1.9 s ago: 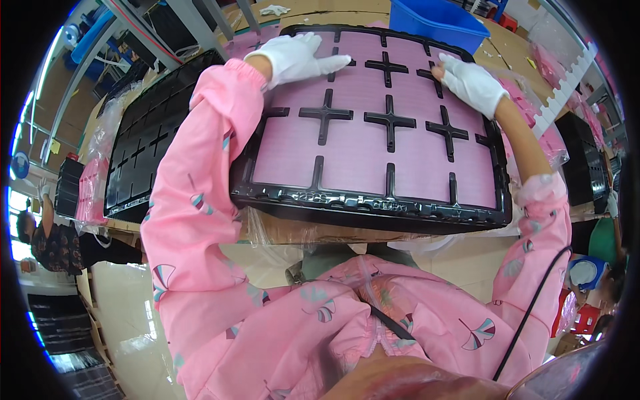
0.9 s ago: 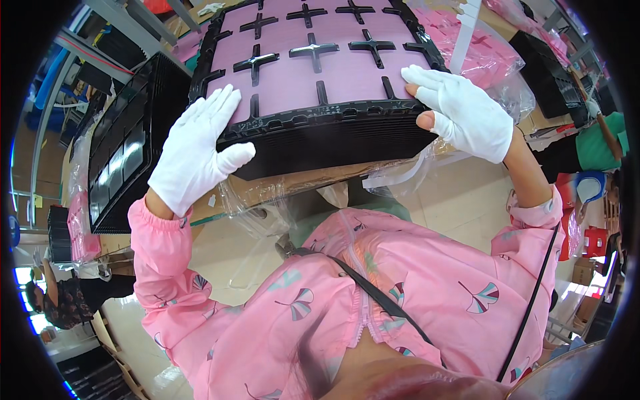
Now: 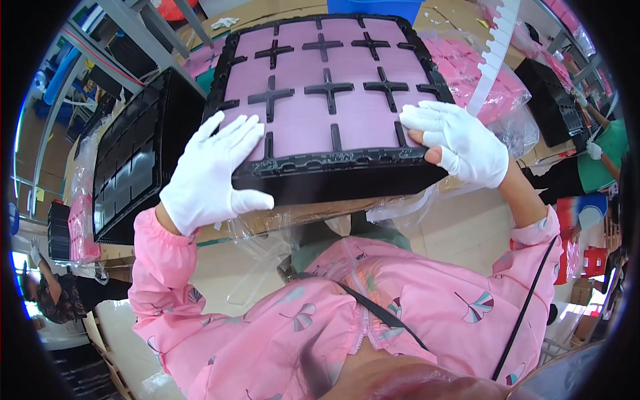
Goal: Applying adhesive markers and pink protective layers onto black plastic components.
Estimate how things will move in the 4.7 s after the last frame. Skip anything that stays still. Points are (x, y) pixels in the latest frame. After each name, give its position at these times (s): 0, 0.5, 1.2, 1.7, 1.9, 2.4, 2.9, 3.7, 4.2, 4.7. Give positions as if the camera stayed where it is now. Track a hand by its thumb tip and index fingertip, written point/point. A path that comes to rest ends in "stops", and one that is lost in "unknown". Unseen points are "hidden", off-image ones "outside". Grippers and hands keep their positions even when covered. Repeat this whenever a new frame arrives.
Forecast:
black plastic tray with pink foam liner: (328, 90) (328, 90) (328, 90) (328, 90) (328, 90) (328, 90) (328, 90) (325, 89) (296, 77) (100, 149)
left hand: (270, 207)/(253, 129) (252, 221)/(236, 140) (285, 48)/(264, 32) (246, 79)/(248, 49) (268, 144)/(245, 93) (337, 168)/(330, 117) (315, 162)/(273, 110) (291, 197)/(251, 133) (278, 138)/(286, 101) (76, 181)/(73, 181)
right hand: (429, 159)/(420, 137) (452, 157)/(439, 138) (362, 34)/(374, 26) (397, 60)/(396, 42) (439, 83)/(449, 65) (446, 104)/(440, 95) (453, 97)/(450, 72) (448, 105)/(445, 80) (474, 50)/(466, 25) (430, 74)/(426, 52)

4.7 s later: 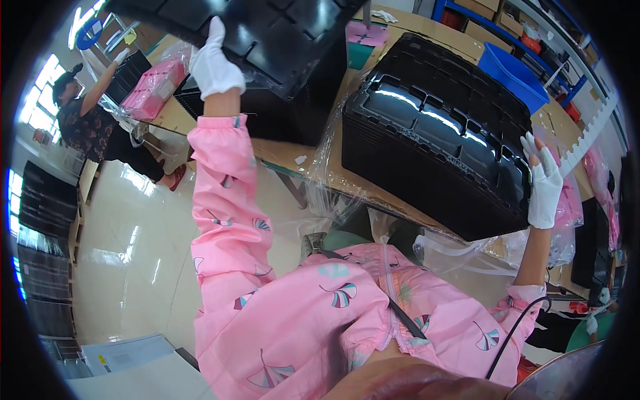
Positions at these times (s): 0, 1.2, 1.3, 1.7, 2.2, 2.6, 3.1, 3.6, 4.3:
black plastic tray with pink foam liner: (255, 25) (253, 58) (256, 57) (255, 57) (272, 57) stops
long white strip of adhesive tabs: (586, 140) (586, 140) (586, 140) (586, 140) (586, 140) (584, 165) (561, 170) (522, 184) (534, 177)
left hand: (224, 25)/(214, 26) (292, 89)/(286, 76) (294, 89)/(289, 78) (295, 90)/(293, 83) (342, 79)/(345, 61) (541, 112)/(543, 98) (549, 130)/(539, 127) (513, 148)/(508, 145) (520, 147)/(521, 152)
right hand: (532, 151)/(535, 136) (519, 162)/(518, 151) (518, 164)/(517, 153) (516, 168)/(514, 156) (564, 175)/(577, 170) (535, 176)/(537, 170) (500, 183)/(502, 185) (510, 173)/(522, 161) (515, 160)/(529, 151)

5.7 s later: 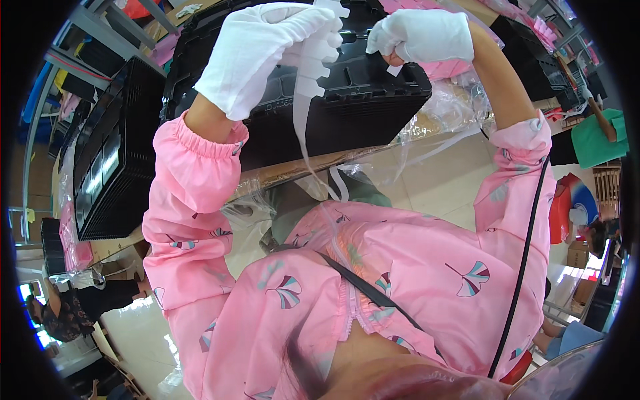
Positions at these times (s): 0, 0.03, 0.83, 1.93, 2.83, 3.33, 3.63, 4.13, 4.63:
long white strip of adhesive tabs: (311, 68) (311, 69) (297, 70) (292, 73) (292, 80) (289, 95) (281, 100) (238, 93) (249, 98)
small white adhesive tab: (394, 69) (393, 70) (383, 70) hidden hidden hidden hidden (379, 69) (379, 69)
left hand: (326, 7)/(330, 21) (326, 7)/(330, 22) (332, 15)/(337, 30) (336, 23)/(334, 22) (335, 21)/(347, 34) (335, 28)/(347, 37) (334, 29)/(348, 36) (339, 10)/(351, 31) (381, 63)/(388, 83)
right hand: (401, 55)/(391, 56) (397, 58)/(389, 57) (380, 46)/(370, 37) (339, 48)/(340, 20) (340, 41)/(332, 29) (345, 43)/(333, 43) (353, 43)/(324, 34) outside (199, 96)/(206, 96)

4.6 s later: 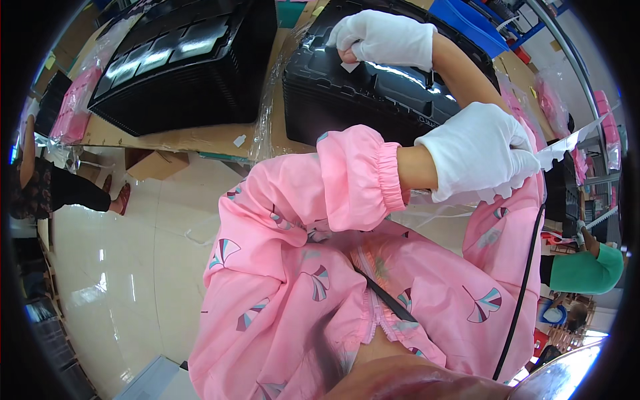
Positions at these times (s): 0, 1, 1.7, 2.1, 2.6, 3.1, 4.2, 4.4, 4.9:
long white strip of adhesive tabs: (535, 162) (489, 129) (484, 126) (485, 122) (474, 94) (465, 72) (462, 83) (463, 84) (466, 95)
left hand: (530, 166)/(520, 176) (522, 117)/(516, 117) (521, 103)/(505, 103) (518, 97)/(499, 102) (500, 68)/(489, 74) (485, 49)/(475, 59) (492, 58)/(480, 64) (490, 58)/(483, 63) (486, 65)/(476, 70)
right hand: (347, 57)/(350, 61) (492, 67)/(489, 57) (495, 123)/(507, 116) (495, 111)/(504, 106) (522, 87)/(523, 81) (481, 63)/(480, 60) (514, 77)/(514, 70) (490, 97)/(507, 87) (477, 95)/(494, 75)

